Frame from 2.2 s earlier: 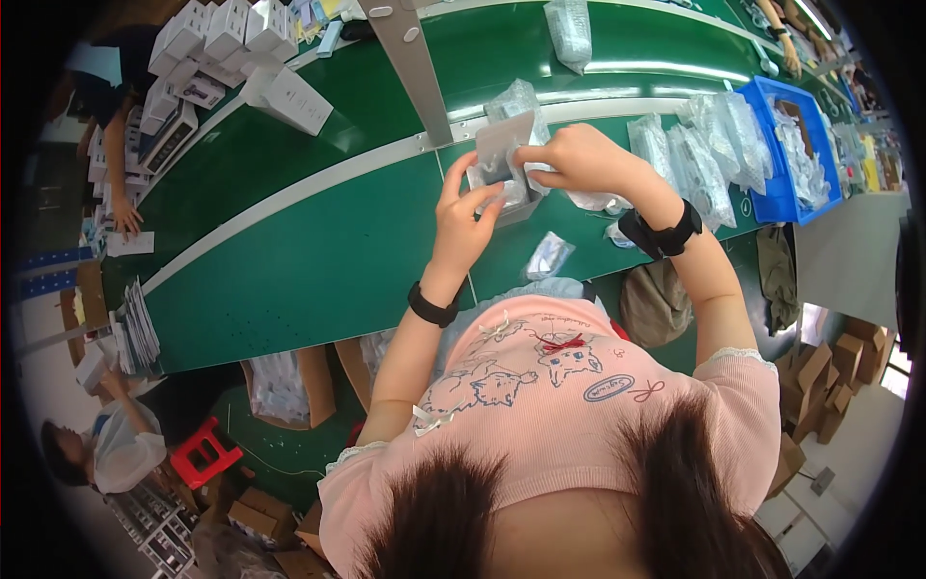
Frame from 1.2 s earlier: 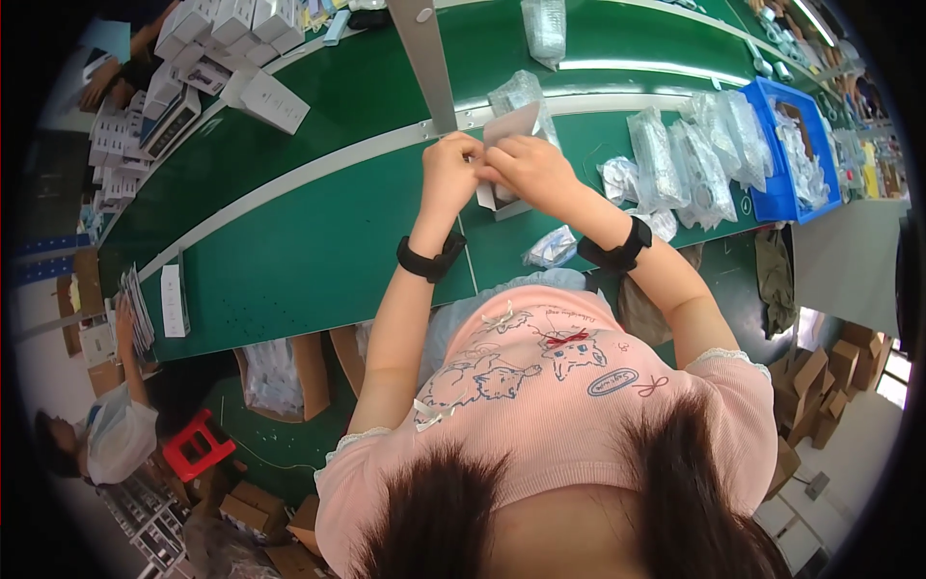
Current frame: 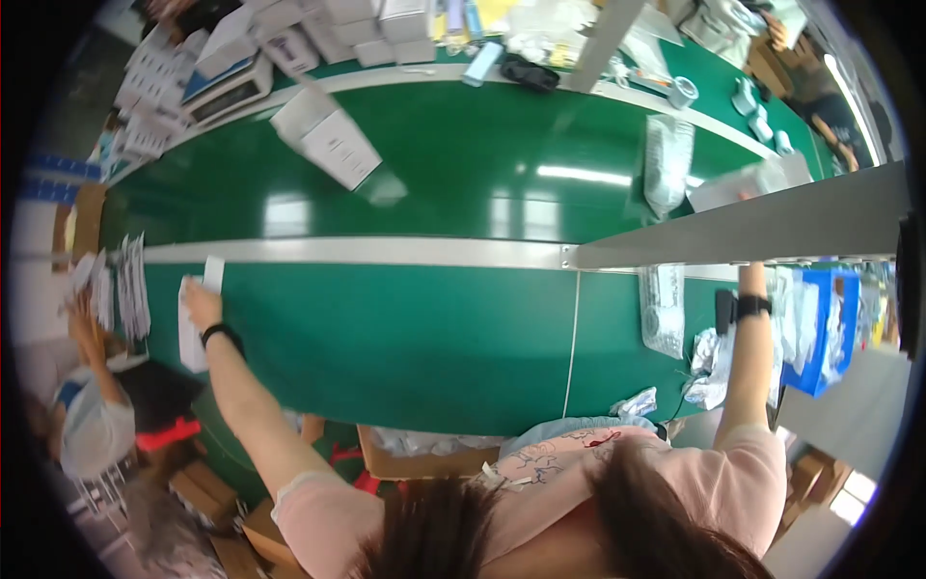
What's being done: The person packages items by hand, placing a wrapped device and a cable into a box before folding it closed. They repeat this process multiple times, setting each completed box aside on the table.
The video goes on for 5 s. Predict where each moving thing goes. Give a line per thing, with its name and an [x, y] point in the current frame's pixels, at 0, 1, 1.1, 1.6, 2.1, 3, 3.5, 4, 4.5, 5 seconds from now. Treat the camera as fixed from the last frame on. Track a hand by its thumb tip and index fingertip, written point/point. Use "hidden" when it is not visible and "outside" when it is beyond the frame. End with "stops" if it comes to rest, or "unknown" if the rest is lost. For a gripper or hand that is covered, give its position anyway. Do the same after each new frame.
white product box: [745, 185] [490, 120] stops
white product box: [197, 318] [456, 335] [451, 336] [533, 385] [695, 472] [698, 435] [666, 404] [679, 416] [678, 428] [668, 406]
bubble-wrapped device: [667, 164] [626, 160] [614, 160] [716, 212] [686, 289] [680, 284] [576, 314] [586, 324] hidden hidden
small bagged cable: [635, 404] [635, 404] [635, 404] [635, 404] [635, 404] [635, 404] [635, 404] [637, 384] [641, 379] [666, 385]
left hand: [204, 297]/[192, 281] [451, 313]/[443, 259] [442, 323]/[430, 270] [500, 367]/[485, 314] [648, 388]/[623, 345] [652, 362]/[629, 351] [619, 360]/[583, 352] [616, 374]/[609, 357] [607, 363]/[600, 361] [605, 342]/[599, 343]
right hand: [743, 212]/[748, 197] [647, 144]/[667, 118] [611, 137]/[636, 107] [744, 226]/[767, 197] [734, 333]/[756, 315] [721, 324]/[757, 315] [661, 390]/[682, 364] [646, 393]/[647, 375] [660, 370]/[636, 350] [694, 374]/[684, 367]

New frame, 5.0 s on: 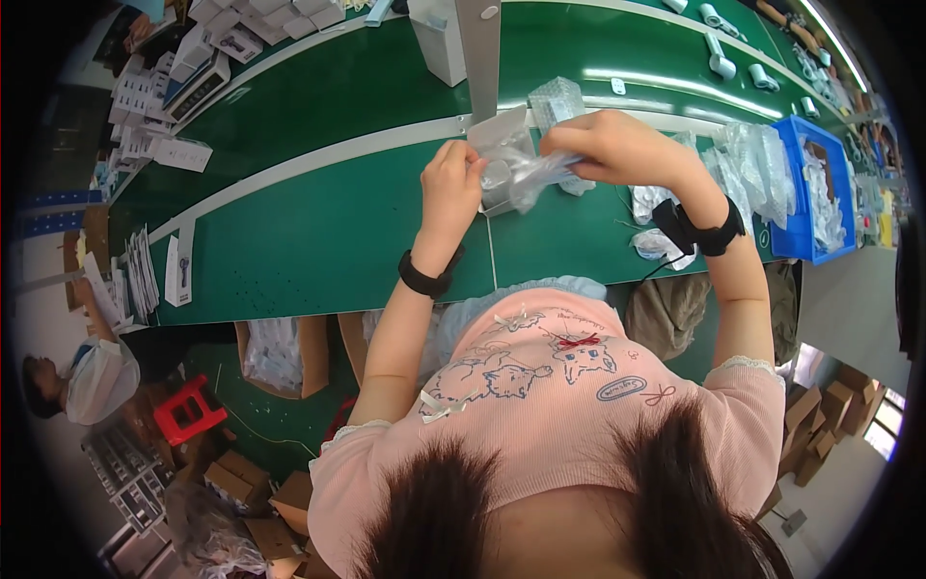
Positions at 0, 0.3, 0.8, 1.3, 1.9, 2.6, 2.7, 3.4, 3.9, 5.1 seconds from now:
white product box: [503, 165] [499, 160] [501, 162] [491, 157] [494, 92] outside [431, 7] stops
white product box: [178, 268] [178, 268] [178, 268] [178, 268] [178, 268] [196, 219] [200, 206] [534, 152] [513, 140] [512, 176]
bubble-wrapped device: hidden hidden [657, 58] [657, 58] [657, 58] [657, 58] [657, 58] [657, 58] [576, 51] [519, 119]
small bagged cable: [538, 177] [522, 179] [500, 182] hidden hidden hidden hidden hidden hidden hidden
left hand: [481, 164]/[472, 164] [480, 161]/[469, 159] [485, 163]/[474, 162] [482, 159]/[470, 159] [250, 212]/[238, 207] [188, 218]/[188, 224] [185, 218]/[188, 221] [432, 137]/[471, 107] [536, 192]/[486, 129] [546, 189]/[494, 165]
right hand: [580, 168]/[555, 155] [520, 189]/[506, 184] [530, 203]/[521, 191] [523, 209]/[513, 196] [640, 133]/[654, 99] [569, 26]/[580, 12] [577, 31]/[588, 15] [544, 218]/[547, 123] [577, 25]/[587, 17] [539, 147]/[561, 109]

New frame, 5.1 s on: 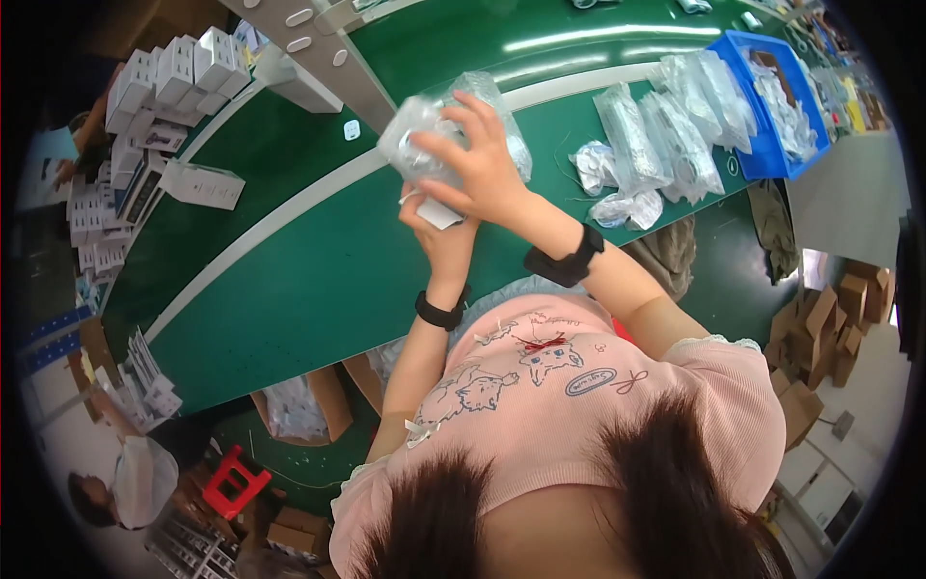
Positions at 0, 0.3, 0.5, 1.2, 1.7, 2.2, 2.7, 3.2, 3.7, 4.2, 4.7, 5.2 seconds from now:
white product box: [434, 203] [438, 198] [446, 187] [438, 189] [437, 190] [435, 192] [431, 186] [511, 121] outside [475, 4] stops
bubble-wrapped device: [495, 119] [495, 119] [495, 119] [495, 119] [495, 119] [495, 119] [495, 119] [495, 119] [495, 119] [481, 126] [549, 140] [561, 146]
bubble-wrapped device: [424, 142] [443, 198] [451, 187] [446, 181] [448, 182] hidden hidden hidden hidden hidden hidden hidden
bubble-wrapped device: hidden [416, 49] [416, 49] [416, 49] [416, 49] [416, 49] [416, 49] [416, 49] [389, 60] [377, 65] [332, 240] [454, 208]
small bagged cable: [595, 166] [595, 166] [589, 169] [490, 178] [486, 159] [449, 196] [449, 173] hidden hidden hidden hidden hidden
left hand: [479, 198]/[418, 193] [471, 222]/[413, 212] [477, 220]/[424, 195] [440, 194]/[425, 194] [438, 192]/[426, 193] [439, 190]/[424, 190] [421, 193]/[408, 197] [432, 174]/[421, 165] [358, 142]/[345, 136] [378, 80]/[356, 73] [327, 252]/[331, 231] [472, 251]/[421, 202]
right hand: [450, 166]/[456, 123] [582, 160]/[585, 127] [593, 174]/[591, 146] [508, 164]/[504, 151] [541, 127]/[525, 119] [482, 196]/[464, 196] [480, 232]/[450, 208] [538, 199]/[534, 105] [523, 20]/outside [481, 140]/[477, 103] [557, 170]/[539, 141] [455, 216]/[471, 126]

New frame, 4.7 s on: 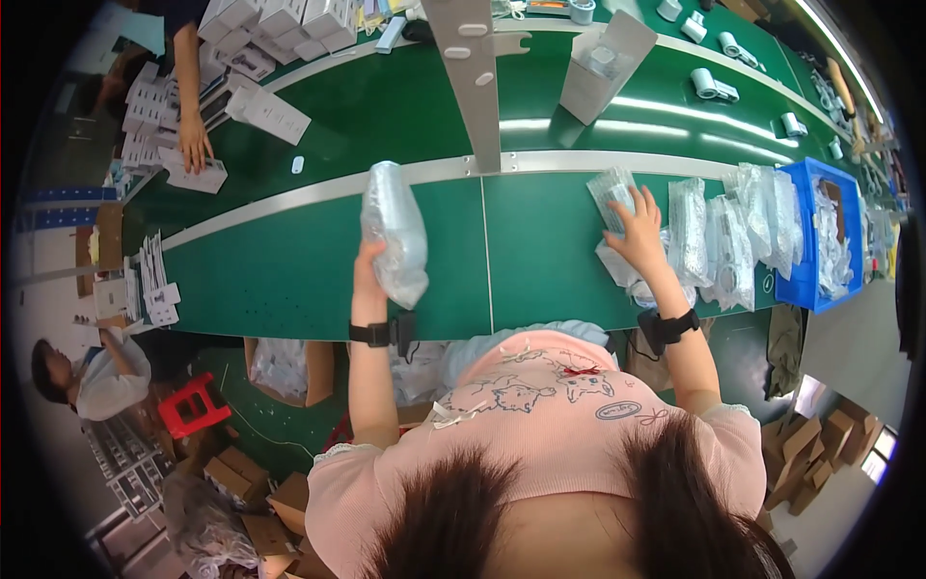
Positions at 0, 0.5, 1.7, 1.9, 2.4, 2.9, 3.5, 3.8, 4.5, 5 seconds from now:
white product box: hidden hidden hidden hidden hidden [187, 305] [183, 289] [195, 259] [528, 325] [555, 294]
bubble-wrapped device: [394, 232] [526, 251] [541, 248] [544, 241] [549, 234] [549, 237] [546, 224] [548, 228] [599, 285] [602, 299]
left hand: [382, 240]/[390, 219] [522, 291]/[493, 230] [485, 317]/[437, 318] [491, 319]/[441, 318] [491, 320]/[438, 316] [432, 319]/[420, 314] [219, 261]/[214, 262] [216, 244]/[210, 250] [469, 192]/[465, 186] [553, 249]/[496, 179]
right hand: [615, 238]/[609, 206] [521, 256]/[565, 181] [549, 247]/[542, 187] [549, 244]/[537, 189] [557, 232]/[550, 185] [556, 252]/[562, 191] [554, 213]/[569, 181] [558, 206]/[563, 182] [609, 276]/[545, 241] [590, 278]/[568, 234]

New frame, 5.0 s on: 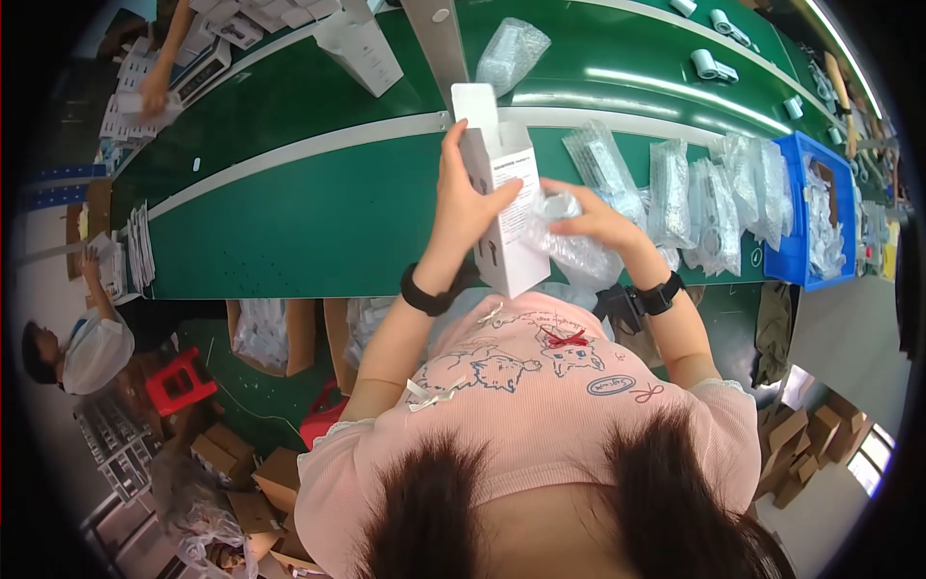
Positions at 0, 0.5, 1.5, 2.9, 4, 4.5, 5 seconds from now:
white product box: [502, 203] [507, 171] [453, 190] [541, 159] [549, 147] [546, 154] [536, 153]
bubble-wrapped device: [573, 243] [571, 126] [458, 199] [539, 173] [540, 159] hidden hidden
bubble-wrapped device: [511, 56] [511, 56] [461, 48] [663, 185] stops
bubble-wrapped device: hidden hidden [608, 49] [564, 47] [718, 206] stops
small bagged cable: hidden [595, 215] [595, 215] [595, 215] [596, 213] [553, 159] [532, 153]
left hand: [521, 191]/[464, 122] [526, 199]/[480, 156] [485, 237]/[430, 221] [541, 208]/[504, 171] [538, 188]/[523, 144] [521, 146]/[511, 140] [519, 142]/[510, 138]
right hand: [561, 224]/[540, 182] [619, 94]/[601, 86] [506, 76]/[490, 50] [560, 56]/[573, 30] [604, 214]/[594, 186] [575, 172]/[571, 162] [551, 187]/[539, 168]

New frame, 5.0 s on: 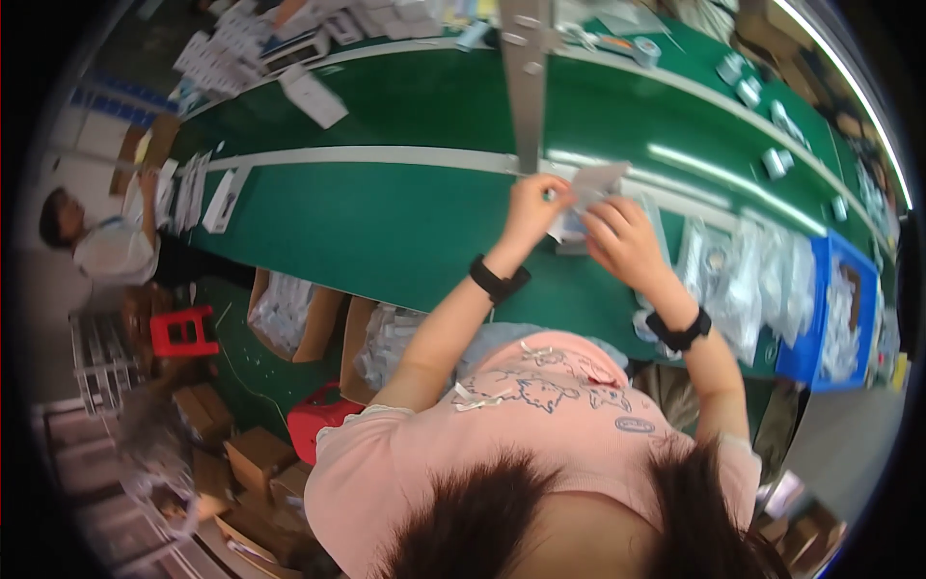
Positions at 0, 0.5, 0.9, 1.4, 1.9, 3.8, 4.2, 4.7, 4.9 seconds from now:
white product box: [584, 207] [544, 183] [467, 46] [496, 86] stops
white product box: [224, 198] [224, 198] [224, 198] [228, 193] [456, 254] [610, 217] [597, 229] stops
bubble-wrapped device: [742, 287] [742, 287] [742, 287] [742, 287] [742, 287] [629, 216] [594, 233] [597, 230] hidden
small bagged cable: hidden hidden hidden hidden [661, 317] [661, 317] [643, 319] [645, 293] [629, 244]
left hand: [571, 197]/[564, 191] [538, 206]/[530, 187] [272, 194]/[262, 189] [240, 177]/[239, 180] [391, 171]/[407, 206] [601, 266]/[574, 227] [580, 266]/[559, 215] [576, 232]/[576, 224] [574, 225]/[575, 219]
right hand: [591, 243]/[584, 224] [589, 226]/[623, 165] [591, 95]/[638, 73] [628, 96]/[653, 89] [508, 279]/[498, 203] [643, 223]/[644, 195] [647, 327]/[642, 314] [651, 304]/[653, 297] [632, 267]/[636, 265]

